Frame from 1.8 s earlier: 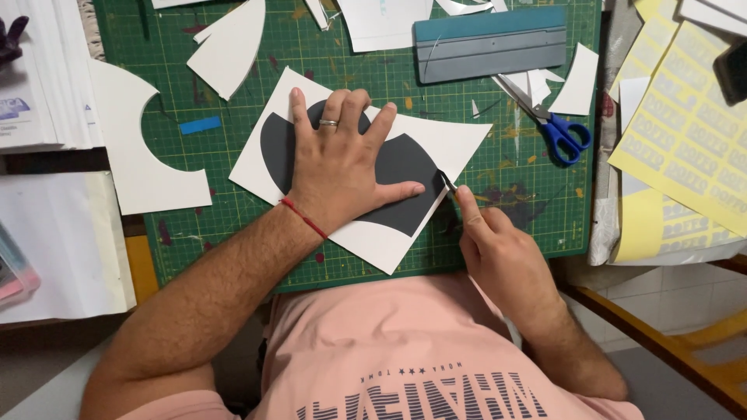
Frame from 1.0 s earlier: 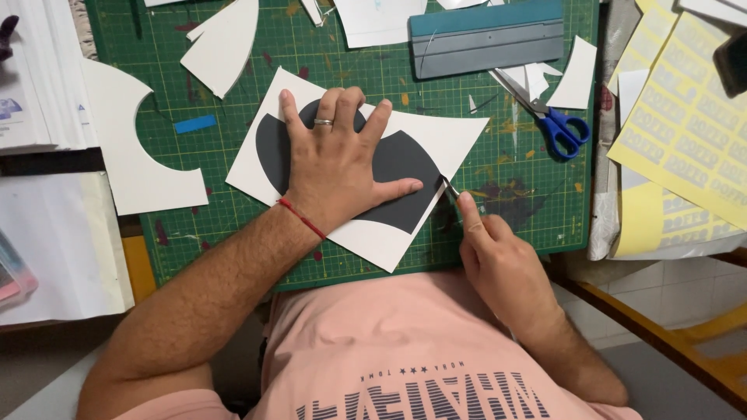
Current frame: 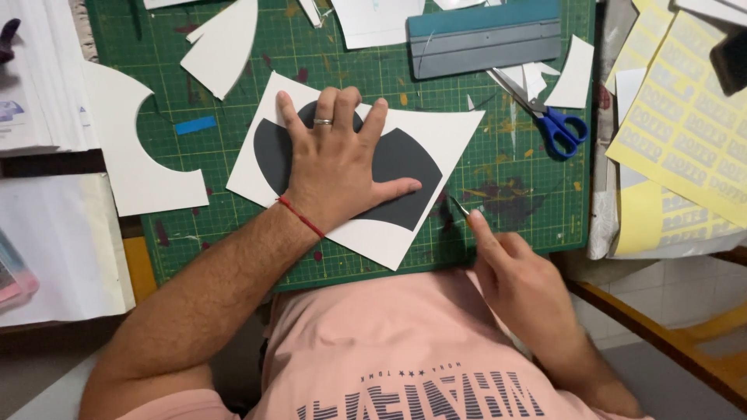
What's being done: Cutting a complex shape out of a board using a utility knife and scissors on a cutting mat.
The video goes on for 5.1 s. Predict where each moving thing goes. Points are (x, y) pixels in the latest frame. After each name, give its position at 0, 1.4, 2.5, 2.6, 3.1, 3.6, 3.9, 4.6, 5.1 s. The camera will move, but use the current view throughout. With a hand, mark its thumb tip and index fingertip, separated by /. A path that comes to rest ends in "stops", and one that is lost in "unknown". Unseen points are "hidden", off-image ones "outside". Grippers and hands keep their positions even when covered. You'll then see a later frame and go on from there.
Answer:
yellow utility knife: (469, 218) (435, 148) (434, 145) (433, 145) (434, 146) (433, 147) (437, 152) (442, 160) (445, 168)
right hand: (481, 260)/(476, 214) (455, 173)/(433, 141) (456, 169)/(432, 138) (457, 168)/(432, 138) (456, 170)/(432, 138) (454, 172)/(430, 134) (459, 175)/(435, 136) (463, 188)/(439, 147) (463, 197)/(443, 153)

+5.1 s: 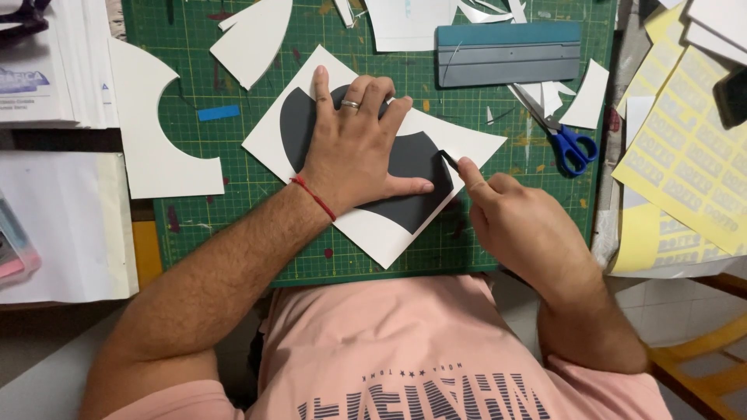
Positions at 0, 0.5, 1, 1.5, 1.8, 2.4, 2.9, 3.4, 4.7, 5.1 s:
white board with dark grey shape: (366, 155) (367, 156) (367, 156) (368, 156) (368, 158) (369, 158) (364, 155) (366, 135) (353, 126) (353, 126)
yellow utility knife: (462, 173) (465, 179) (467, 188) (469, 201) (470, 208) (476, 219) (514, 205) (455, 186) (453, 152) (447, 149)
left hand: (430, 189)/(399, 104) (430, 188)/(399, 103) (431, 188)/(399, 102) (431, 187)/(400, 103) (432, 188)/(399, 104) (432, 191)/(397, 101) (414, 206)/(384, 89) (377, 210)/(407, 98) (456, 199)/(462, 177) (453, 188)/(451, 169)
right hand: (478, 203)/(461, 158) (480, 208)/(465, 166) (481, 225)/(469, 176) (478, 236)/(471, 189) (478, 243)/(474, 195) (482, 255)/(478, 208) (523, 232)/(519, 188) (467, 213)/(458, 166) (476, 177)/(460, 124) (461, 183)/(458, 124)

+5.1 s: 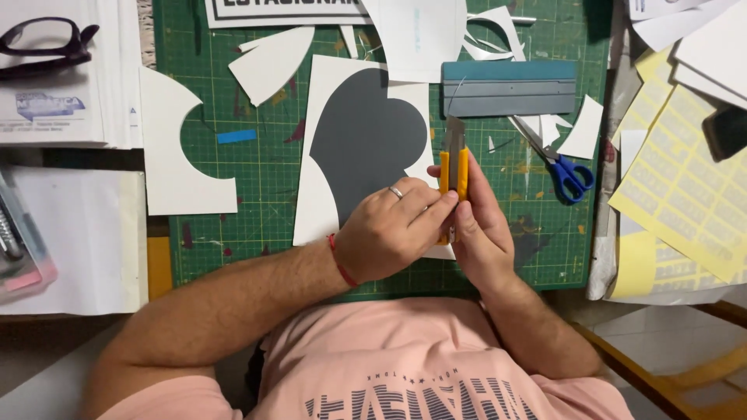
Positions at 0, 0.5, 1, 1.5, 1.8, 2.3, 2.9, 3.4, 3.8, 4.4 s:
yellow utility knife: (453, 177) (448, 190) (441, 225) (467, 221) (443, 206) (433, 196) stops
left hand: (458, 215)/(456, 197) (462, 226)/(459, 220) (459, 267)/(459, 260) (396, 154)/(397, 128) (393, 221)/(406, 125) (393, 221)/(407, 125) (394, 220)/(406, 125) (396, 223)/(406, 124) (404, 223)/(406, 119) (403, 222)/(405, 118)
right hand: (465, 209)/(463, 154) (469, 221)/(461, 170) (479, 292)/(449, 210) (460, 239)/(467, 187) (449, 227)/(442, 198) (442, 219)/(435, 189) (442, 218)/(433, 189) (443, 225)/(430, 187) (442, 225)/(428, 184) (448, 228)/(431, 183)

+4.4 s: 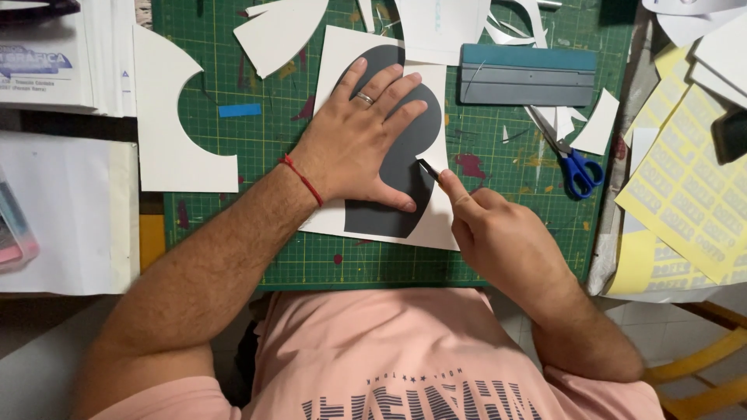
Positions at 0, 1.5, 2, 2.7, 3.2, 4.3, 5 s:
yellow utility knife: (444, 182) (451, 189) (453, 190) (457, 192) (461, 196) (445, 184) (444, 187)
right hand: (459, 219)/(445, 172) (468, 222)/(450, 181) (474, 227)/(452, 185) (481, 229)/(457, 186) (489, 229)/(462, 191) (461, 210)/(449, 172) (456, 215)/(445, 175)

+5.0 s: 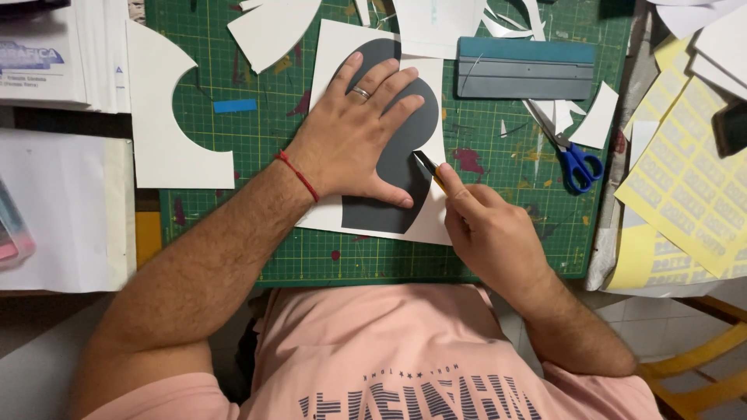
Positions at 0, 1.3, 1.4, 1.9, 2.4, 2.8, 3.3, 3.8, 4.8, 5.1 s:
white board with dark grey shape: (375, 135) (375, 136) (375, 137) (374, 137) (375, 137) (373, 136) (365, 136) (359, 140) (362, 140) (373, 165)
yellow utility knife: (441, 181) (462, 187) (464, 188) (472, 190) (484, 200) (524, 225) (469, 247) (462, 253) (537, 113) (517, 131)
left hand: (410, 208)/(419, 98) (407, 208)/(418, 97) (407, 208)/(418, 97) (407, 209)/(418, 97) (406, 210)/(418, 97) (407, 210)/(417, 94) (393, 213)/(404, 82) (400, 161)/(389, 79) (387, 188)/(381, 65) (379, 219)/(422, 122)
right hand: (454, 210)/(442, 169) (485, 215)/(454, 179) (487, 217)/(455, 180) (494, 219)/(459, 182) (513, 228)/(476, 191) (509, 242)/(516, 211) (445, 255)/(475, 245) (437, 257)/(467, 246) (512, 124)/(511, 114) (495, 136)/(499, 121)

